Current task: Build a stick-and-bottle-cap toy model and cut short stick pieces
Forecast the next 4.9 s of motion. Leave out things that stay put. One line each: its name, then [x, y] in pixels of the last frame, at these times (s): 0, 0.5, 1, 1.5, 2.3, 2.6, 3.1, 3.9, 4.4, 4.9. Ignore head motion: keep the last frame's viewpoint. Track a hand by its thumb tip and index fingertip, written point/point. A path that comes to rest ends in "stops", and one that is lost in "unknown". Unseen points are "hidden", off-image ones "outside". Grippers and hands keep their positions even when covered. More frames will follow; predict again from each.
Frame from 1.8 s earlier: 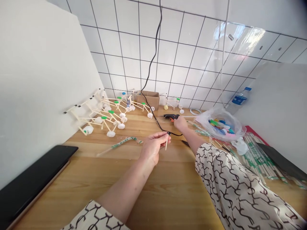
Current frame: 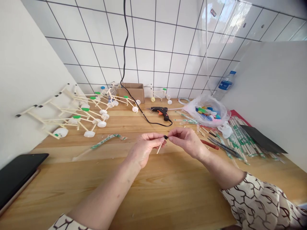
short wooden stick with black tip: [161, 146] [161, 146] [161, 145] [163, 142] [164, 143] [164, 141] stops
right hand: [168, 138]/[168, 138] [169, 139]/[168, 140] [169, 139]/[169, 140] [169, 139]/[169, 139] [168, 140]/[168, 141] [167, 139]/[169, 142] [158, 150]/[161, 148] [161, 146]/[166, 147] [162, 147]/[165, 151] [161, 147]/[164, 152]

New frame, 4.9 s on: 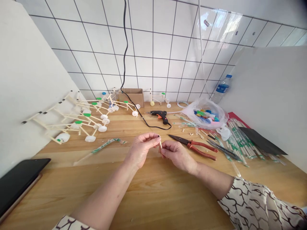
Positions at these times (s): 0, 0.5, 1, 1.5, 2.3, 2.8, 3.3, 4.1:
short wooden stick with black tip: [160, 143] [160, 142] [160, 141] [161, 143] [161, 144] [161, 145] [165, 149] [166, 145]
left hand: [162, 139]/[160, 138] [155, 131]/[159, 136] [159, 136]/[158, 136] [161, 139]/[160, 140] [163, 145]/[161, 145] [165, 146]/[162, 146] [165, 149]/[164, 152] [166, 146]/[165, 147]
right hand: [160, 150]/[163, 155] [161, 148]/[160, 154] [161, 146]/[163, 148] [161, 146]/[161, 154] [165, 144]/[162, 152] [165, 148]/[166, 150] [213, 132]/[210, 133] unknown

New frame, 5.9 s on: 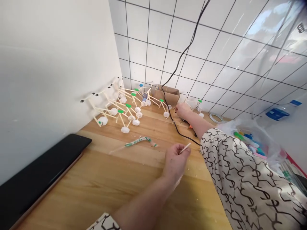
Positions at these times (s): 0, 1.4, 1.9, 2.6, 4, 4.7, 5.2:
short wooden stick with black tip: [184, 149] [181, 146] [195, 147] [202, 160] [197, 161] [196, 156] [192, 157]
small black strip: [176, 112] [174, 107] [202, 145] [206, 158] [202, 162] [205, 158] [201, 163]
left hand: [192, 148]/[190, 153] [189, 145]/[187, 150] [198, 146]/[198, 154] [210, 162]/[208, 165] [201, 161]/[199, 169] [210, 164]/[203, 158] [203, 163]/[198, 159]
right hand: [177, 112]/[175, 113] [177, 108]/[175, 108] [204, 147]/[202, 145] [211, 164]/[209, 160] [206, 160]/[206, 162] [208, 158]/[206, 162] [205, 161]/[203, 165]

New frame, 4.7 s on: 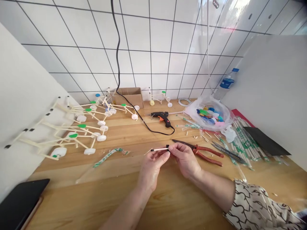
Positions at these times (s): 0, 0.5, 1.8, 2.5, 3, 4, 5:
black hot glue gun: [162, 116] [162, 116] [162, 116] [162, 116] [162, 116] hidden [184, 139]
short wooden stick with black tip: [160, 149] [158, 151] [157, 149] [157, 149] [154, 147] [152, 145] [148, 145]
small black strip: [168, 148] [167, 152] [165, 153] [164, 154] [161, 151] [159, 149] [156, 146]
left hand: [170, 151]/[167, 148] [167, 152]/[164, 150] [167, 152]/[165, 152] [167, 152]/[165, 151] [164, 149]/[162, 149] [160, 147]/[159, 146] [158, 145]/[155, 144]
right hand: [170, 146]/[171, 150] [168, 150]/[169, 153] [166, 152]/[167, 152] [166, 151]/[167, 153] [168, 138]/[167, 139] unknown

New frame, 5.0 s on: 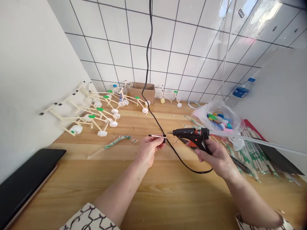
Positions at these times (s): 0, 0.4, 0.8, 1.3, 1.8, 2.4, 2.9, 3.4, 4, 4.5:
black hot glue gun: [193, 136] [189, 139] [188, 139] [188, 140] [188, 141] [188, 140] [191, 139] [199, 125] [176, 113] [171, 117]
right hand: [195, 150]/[190, 143] [192, 152]/[188, 146] [192, 153]/[189, 147] [192, 153]/[190, 150] [192, 154]/[191, 152] [192, 154]/[191, 151] [193, 152]/[191, 148] [200, 137]/[196, 135] [177, 119]/[176, 121] [175, 121]/[175, 120]

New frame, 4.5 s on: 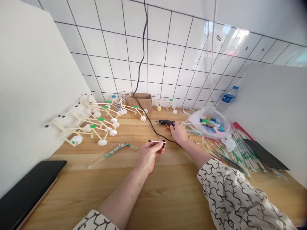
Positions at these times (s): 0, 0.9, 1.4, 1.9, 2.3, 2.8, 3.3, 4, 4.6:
short wooden stick with black tip: [157, 141] [163, 145] [163, 146] [163, 146] [169, 144] [168, 148] stops
small black strip: [164, 144] [170, 149] [171, 149] [171, 149] [174, 147] [172, 150] [174, 151] stops
left hand: [165, 142]/[163, 143] [171, 146]/[170, 146] [172, 147]/[170, 147] [172, 147]/[170, 148] [167, 143]/[163, 141] [170, 149]/[170, 146] [171, 149]/[171, 146] [171, 150]/[171, 147] [172, 150]/[175, 148]
right hand: [172, 126]/[172, 125] [170, 149]/[171, 146] [171, 149]/[172, 147] [172, 149]/[173, 147] [174, 145]/[175, 146] [172, 149]/[172, 149] stops

